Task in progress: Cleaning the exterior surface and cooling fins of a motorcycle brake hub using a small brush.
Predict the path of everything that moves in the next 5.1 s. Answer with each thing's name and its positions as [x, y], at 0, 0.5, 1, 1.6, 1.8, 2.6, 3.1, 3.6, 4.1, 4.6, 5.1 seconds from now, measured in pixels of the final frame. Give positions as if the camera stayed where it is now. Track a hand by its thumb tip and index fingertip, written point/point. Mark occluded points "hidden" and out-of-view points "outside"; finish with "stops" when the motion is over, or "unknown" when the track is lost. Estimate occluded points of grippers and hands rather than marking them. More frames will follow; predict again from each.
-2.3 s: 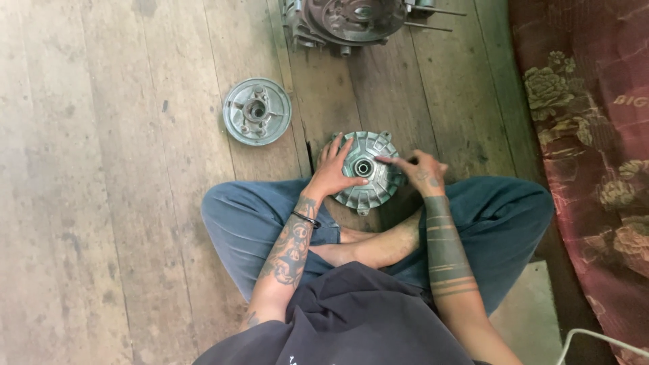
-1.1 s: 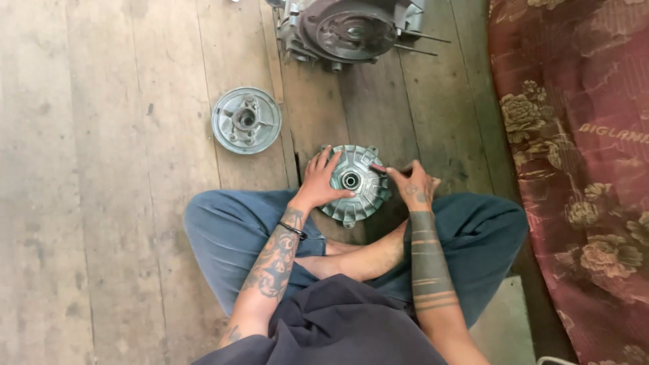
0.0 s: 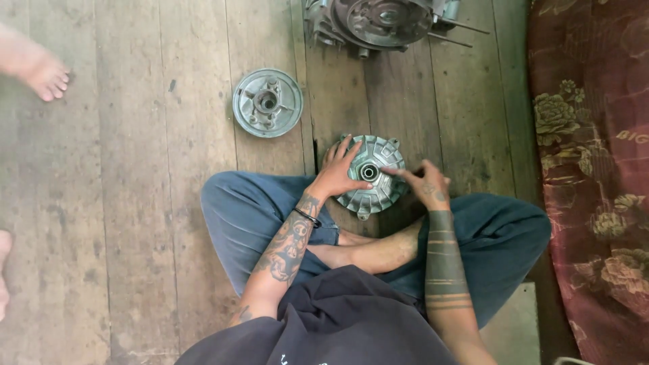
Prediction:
small red brush: [396, 172] [398, 170] [399, 169] [406, 164] [408, 164] [403, 167] [396, 170] [397, 172] [400, 168] [406, 165] [406, 165]
right hand: [398, 173]/[415, 173] [398, 172]/[418, 173] [399, 170]/[418, 169] [406, 167]/[427, 166] [404, 167]/[427, 163] [404, 167]/[427, 163] [401, 168]/[420, 167] [399, 170]/[421, 165] [400, 168]/[427, 161] [402, 168]/[422, 165] [403, 167]/[424, 166]

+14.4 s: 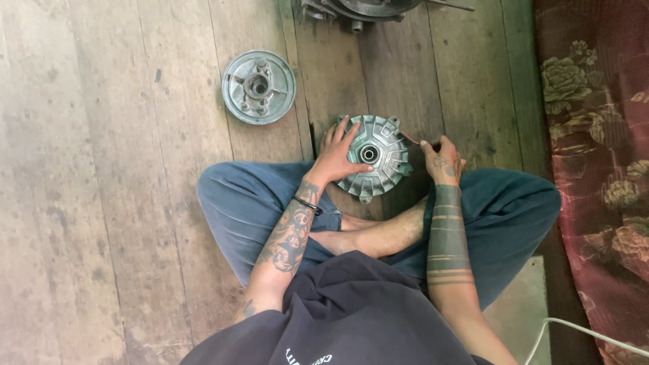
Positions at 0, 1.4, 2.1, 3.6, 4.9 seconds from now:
small red brush: [416, 142] [413, 137] [413, 136] [422, 138] [391, 145]
right hand: [420, 142]/[431, 146] [420, 140]/[431, 143] [422, 141]/[431, 141] [427, 143]/[440, 143] [403, 145]/[416, 146]

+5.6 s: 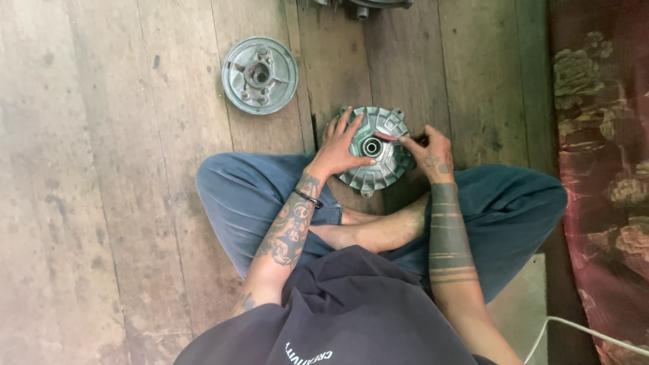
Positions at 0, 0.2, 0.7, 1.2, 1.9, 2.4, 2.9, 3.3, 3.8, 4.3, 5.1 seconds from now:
small red brush: [392, 139] [398, 136] [398, 136] [397, 138] [399, 133] [401, 128] [404, 126] [401, 126] [406, 123] [413, 123] [406, 122]
right hand: [405, 138]/[421, 138] [406, 137]/[423, 139] [407, 137]/[425, 140] [406, 138]/[422, 138] [406, 137]/[422, 138] [406, 135]/[422, 139] [410, 134]/[425, 136] [409, 135]/[423, 137] [413, 133]/[426, 135] [421, 134]/[430, 133] [421, 135]/[423, 130]

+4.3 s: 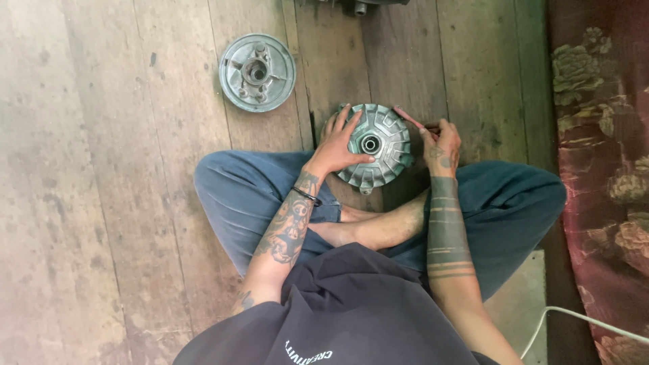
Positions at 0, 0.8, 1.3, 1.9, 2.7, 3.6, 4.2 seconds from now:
small red brush: [412, 121] [405, 120] [411, 121] [409, 119] [427, 126] [419, 119] [419, 119]
right hand: [420, 132]/[429, 130] [420, 133]/[422, 127] [428, 133]/[424, 128] [424, 134]/[421, 126] [437, 136]/[440, 131] [431, 130]/[430, 125] [432, 127]/[435, 124]

